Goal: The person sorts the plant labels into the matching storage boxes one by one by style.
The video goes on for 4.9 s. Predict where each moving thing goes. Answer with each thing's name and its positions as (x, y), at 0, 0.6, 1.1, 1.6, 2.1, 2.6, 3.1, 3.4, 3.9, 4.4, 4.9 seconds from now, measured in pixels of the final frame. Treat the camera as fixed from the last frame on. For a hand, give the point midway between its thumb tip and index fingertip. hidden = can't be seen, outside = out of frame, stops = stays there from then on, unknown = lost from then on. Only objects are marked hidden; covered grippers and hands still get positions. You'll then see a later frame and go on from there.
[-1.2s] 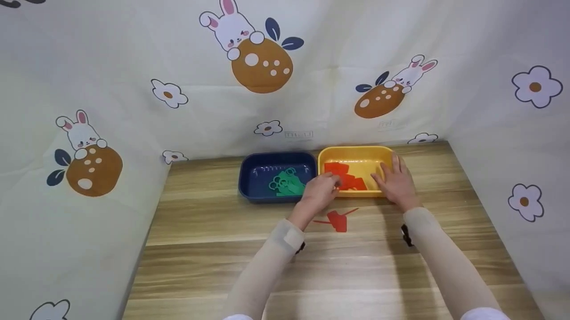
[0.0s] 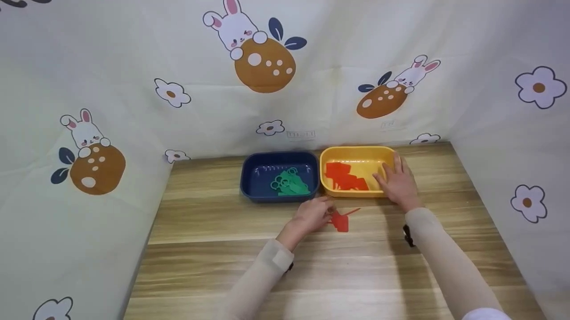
red T-shaped plant label: (342, 224) (342, 224) (342, 223) (343, 225) (346, 224) (349, 201) (353, 180) (358, 174) (357, 177) (356, 183) hidden
left hand: (329, 216) (319, 224) (317, 222) (318, 225) (321, 224) (326, 206) (332, 188) (335, 183) (335, 183) stops

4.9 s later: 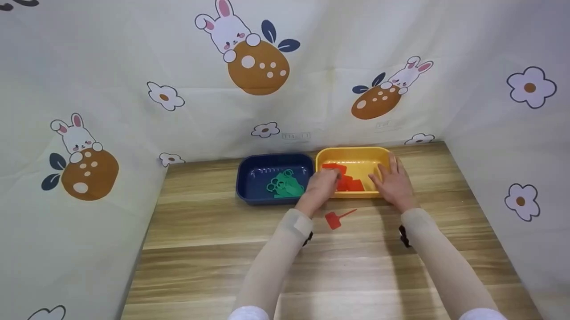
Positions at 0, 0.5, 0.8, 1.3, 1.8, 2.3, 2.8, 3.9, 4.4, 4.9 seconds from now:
red T-shaped plant label: (335, 220) (335, 220) (335, 220) (335, 220) (341, 219) (348, 218) (354, 218) (355, 186) (349, 182) hidden
left hand: (335, 182) (340, 187) (343, 193) (349, 208) (348, 218) (348, 213) (343, 218) (349, 191) (340, 180) (332, 185)

